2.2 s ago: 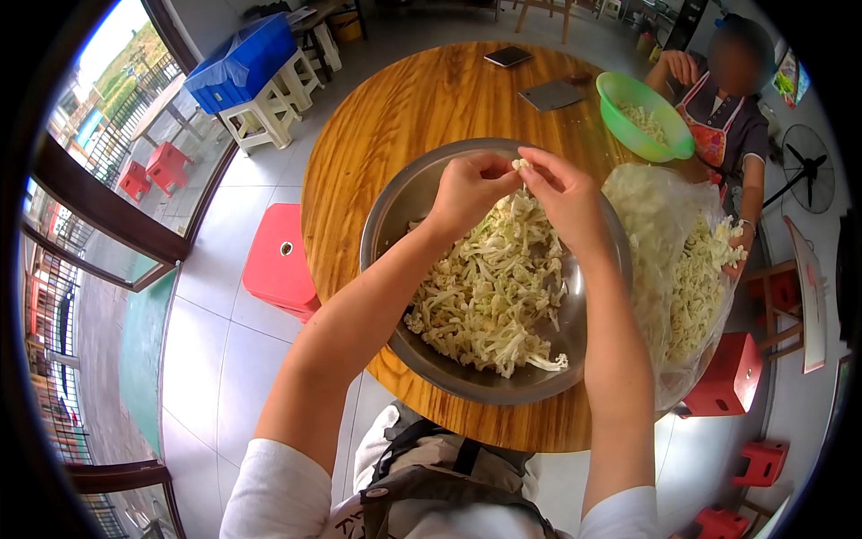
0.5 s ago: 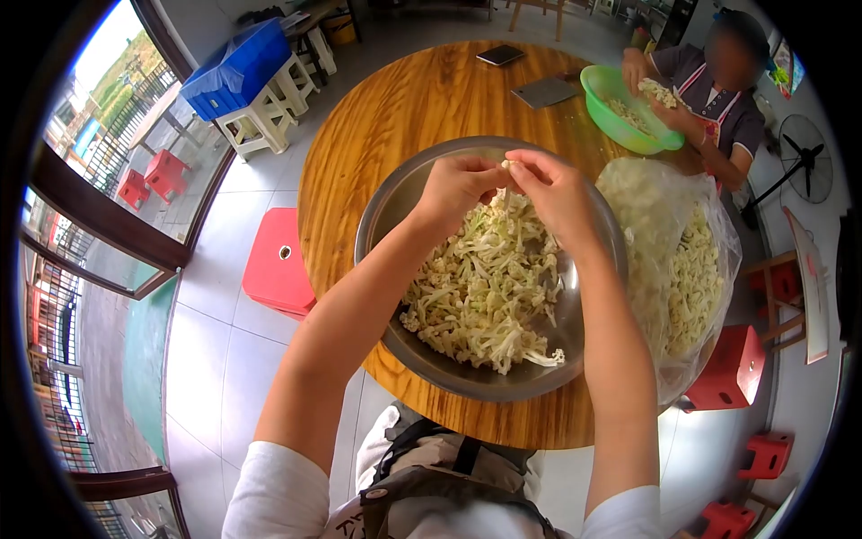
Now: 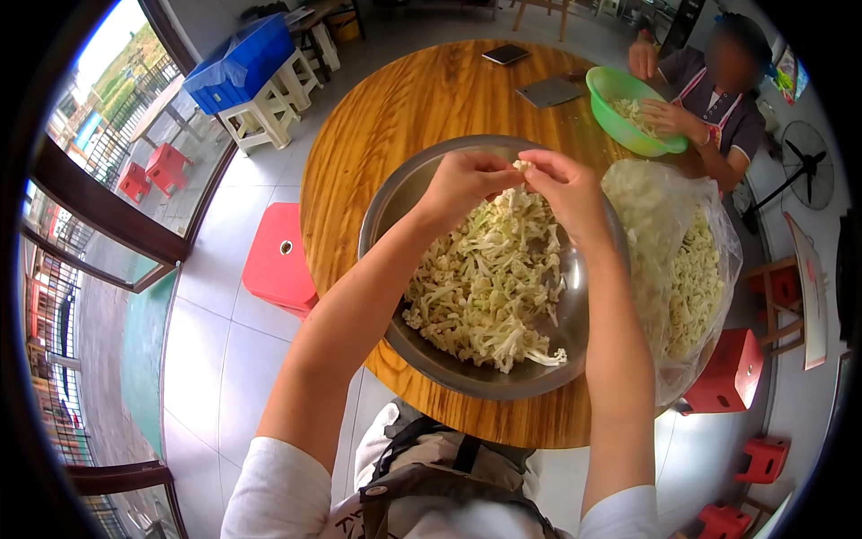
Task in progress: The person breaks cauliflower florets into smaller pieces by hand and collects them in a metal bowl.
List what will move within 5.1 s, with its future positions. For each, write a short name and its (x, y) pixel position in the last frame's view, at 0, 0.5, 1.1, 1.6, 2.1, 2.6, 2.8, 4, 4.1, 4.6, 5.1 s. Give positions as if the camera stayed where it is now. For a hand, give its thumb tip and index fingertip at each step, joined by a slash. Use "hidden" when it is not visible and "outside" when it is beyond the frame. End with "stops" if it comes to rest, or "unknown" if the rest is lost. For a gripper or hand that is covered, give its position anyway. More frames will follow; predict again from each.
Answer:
small cauliflower floret: (521, 167) (516, 172) (515, 150) (488, 146) (527, 184) hidden hidden hidden hidden hidden hidden
long-stemmed cauliflower floret: (548, 357) (548, 357) (548, 357) (548, 357) (548, 357) (539, 358) (523, 310) (526, 155) (523, 153) (528, 157) (530, 159)
left hand: (517, 177)/(515, 177) (514, 179)/(516, 182) (496, 143)/(505, 151) (473, 134)/(485, 137) (518, 190)/(514, 189) (532, 370)/(531, 359) (560, 318)/(544, 321) (517, 177)/(519, 163) (515, 174)/(517, 160) (515, 169)/(516, 159) (517, 164)/(516, 147)
right hand: (530, 171)/(524, 159) (527, 172)/(520, 162) (558, 149)/(551, 137) (581, 141)/(570, 142) (547, 148)/(554, 151) (548, 153)/(550, 159) (547, 153)/(550, 158) (529, 165)/(525, 167) (529, 162)/(527, 166) (543, 150)/(536, 154) (544, 154)/(535, 155)

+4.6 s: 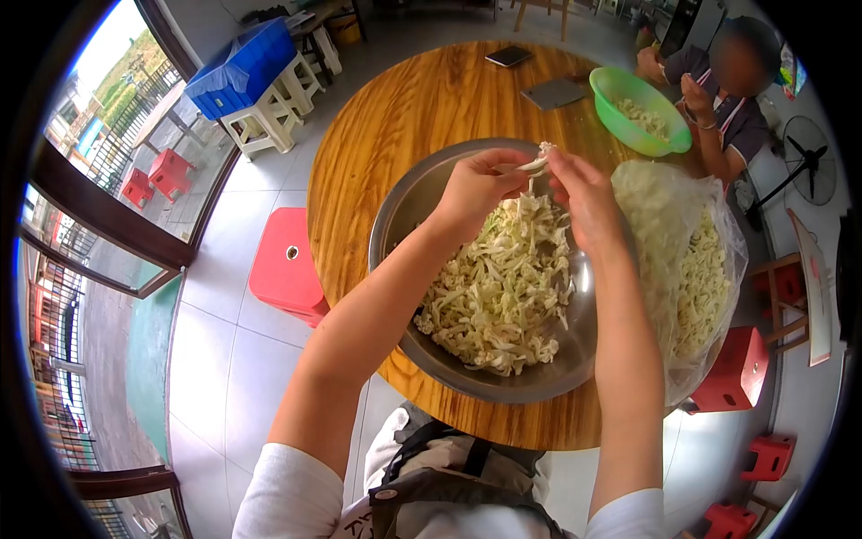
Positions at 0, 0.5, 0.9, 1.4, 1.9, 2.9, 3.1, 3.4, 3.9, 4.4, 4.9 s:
long-stemmed cauliflower floret: (537, 160) (539, 163) (545, 160) (544, 162) (515, 170) (535, 172) hidden hidden hidden hidden hidden
left hand: (525, 173)/(526, 163) (527, 168)/(526, 151) (523, 168)/(529, 153) (525, 174)/(531, 162) (513, 174)/(511, 166) (511, 154)/(516, 164) (508, 152)/(514, 175) (501, 152)/(504, 156) (515, 152)/(517, 168) (638, 191)/(629, 187) (698, 341)/(725, 302)
right hand: (552, 153)/(545, 158) (554, 158)/(545, 159) (546, 161)/(535, 166) (539, 166)/(530, 176) (528, 180)/(526, 173) (539, 176)/(543, 167) (550, 162)/(554, 163) (553, 154)/(556, 159) (598, 179)/(591, 166) (617, 371)/(612, 367) (601, 380)/(600, 369)

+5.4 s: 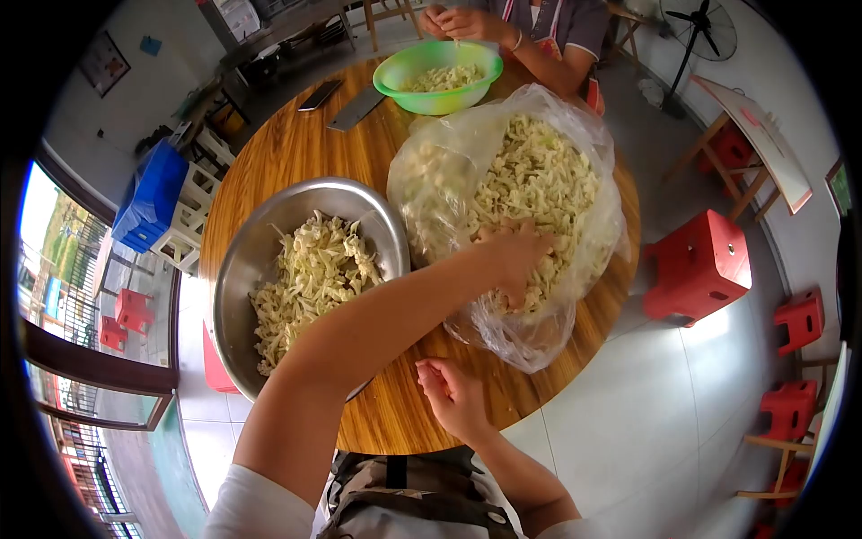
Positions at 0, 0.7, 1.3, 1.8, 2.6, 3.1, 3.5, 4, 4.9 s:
handful of cauliflower florets: (528, 263) (536, 259) (547, 206) (432, 198) (250, 242) stops
left hand: (514, 307)/(552, 240) (528, 286)/(555, 261) (557, 225)/(557, 203) (439, 166)/(438, 158) (243, 228)/(246, 222) (232, 211)/(248, 210) (228, 217)/(243, 216) (245, 218)/(254, 218) (233, 212)/(246, 217)
right hand: (422, 374)/(423, 365) (422, 373)/(423, 365) (421, 371)/(422, 362) (418, 367)/(421, 361) (269, 198)/(280, 209) (258, 213)/(257, 208) (278, 186)/(280, 178) (273, 188)/(279, 182) (276, 187)/(293, 207)

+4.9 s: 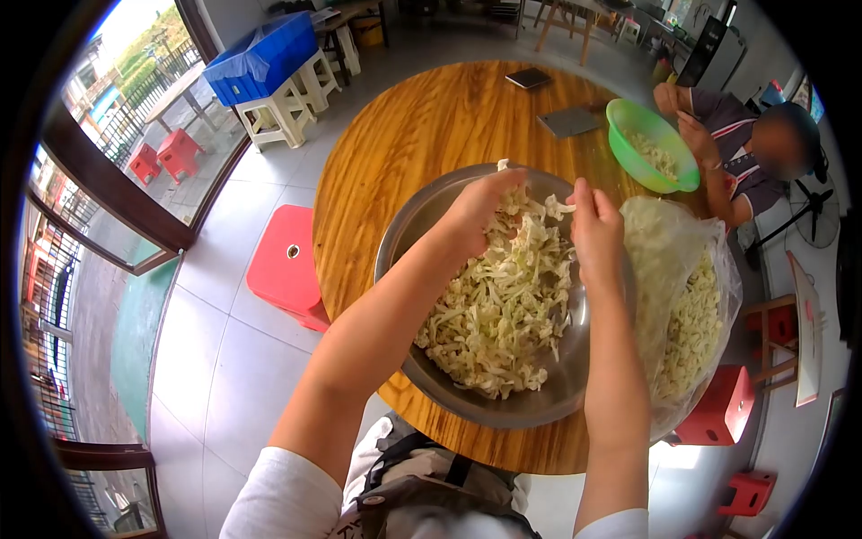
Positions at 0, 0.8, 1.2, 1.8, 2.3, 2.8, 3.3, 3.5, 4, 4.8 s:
small bunch of cauliflower pieces: hidden hidden (538, 312) (527, 223) (515, 200) (536, 216) (541, 208) (540, 205) (527, 199) (512, 203)
left hand: (521, 170)/(530, 186) (528, 346)/(517, 326) (549, 332)/(538, 325) (550, 204)/(562, 203) (524, 181)/(534, 184) (543, 218)/(549, 214) (541, 202)/(543, 207) (543, 207)/(543, 205) (528, 199)/(527, 204) (505, 173)/(525, 182)
right hand: (580, 186)/(572, 211) (543, 211)/(555, 230) (543, 211)/(553, 227) (574, 190)/(564, 194) (575, 191)/(568, 190) (541, 204)/(539, 196) (566, 191)/(563, 182) (561, 194)/(557, 184) (535, 203)/(539, 196) (549, 197)/(555, 180)

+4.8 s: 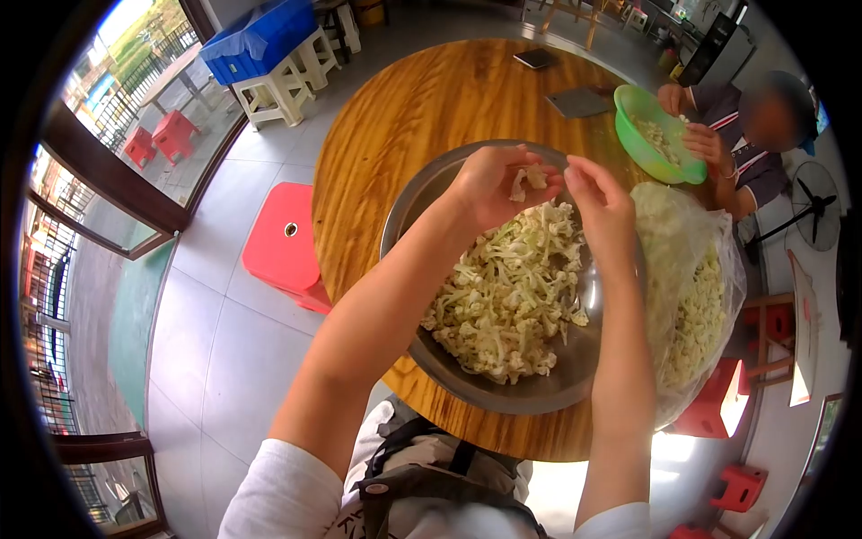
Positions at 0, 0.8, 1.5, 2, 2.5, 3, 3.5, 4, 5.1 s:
small bunch of cauliflower pieces: (528, 181) (561, 190) hidden hidden hidden hidden hidden hidden hidden
thick-stemmed cauliflower floret: hidden hidden hidden hidden (547, 190) (565, 159) (536, 162) (548, 160) (558, 177)
left hand: (521, 149)/(541, 159) (512, 148)/(521, 161) (501, 121)/(509, 134) (503, 124)/(511, 136) (487, 125)/(501, 126) (566, 162)/(564, 158) (539, 135)/(540, 147) (551, 136)/(542, 146) (535, 144)/(539, 152)
right hand: (568, 175)/(572, 159) (573, 185)/(573, 177) (521, 209)/(518, 192) (473, 277)/(470, 261) (553, 188)/(547, 190) (582, 168)/(572, 164) (593, 168)/(580, 167) (572, 167)/(557, 166) (575, 171)/(580, 167)

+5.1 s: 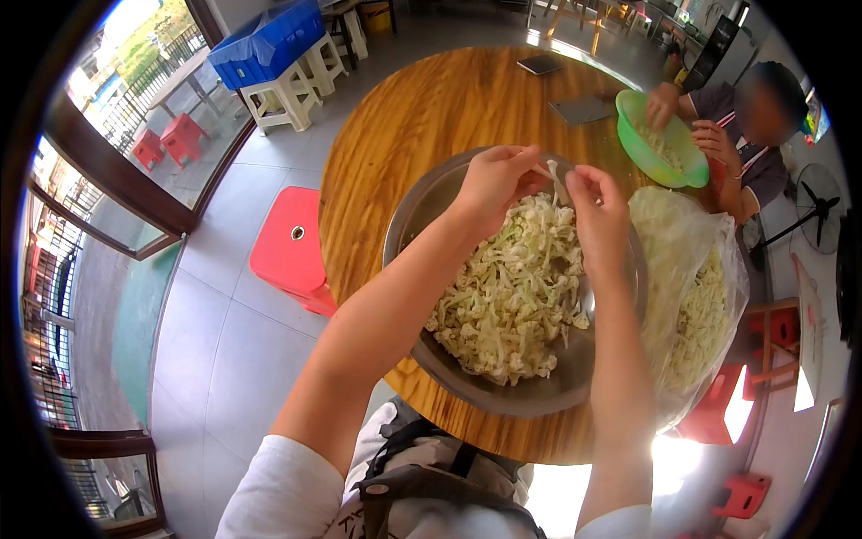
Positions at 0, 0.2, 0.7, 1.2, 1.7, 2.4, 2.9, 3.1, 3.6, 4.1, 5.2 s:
small cauliflower floret: hidden hidden hidden hidden (494, 275) (559, 164) (561, 172) (566, 175) (563, 179) hidden hidden
left hand: (534, 149)/(538, 156) (546, 158)/(539, 168) (523, 152)/(515, 153) (523, 152)/(514, 152) (515, 152)/(509, 150) (549, 175)/(548, 172) (550, 184)/(546, 185) (554, 182)/(552, 184) (552, 174)/(551, 180) (513, 141)/(514, 145) (510, 145)/(513, 147)
right hand: (573, 175)/(578, 170) (563, 185)/(575, 178) (540, 203)/(544, 202) (470, 302)/(464, 285) (476, 280)/(470, 271) (560, 180)/(552, 175) (562, 180)/(559, 173) (568, 178)/(564, 169) (574, 180)/(570, 172) (537, 214)/(537, 209) (499, 373)/(480, 342)

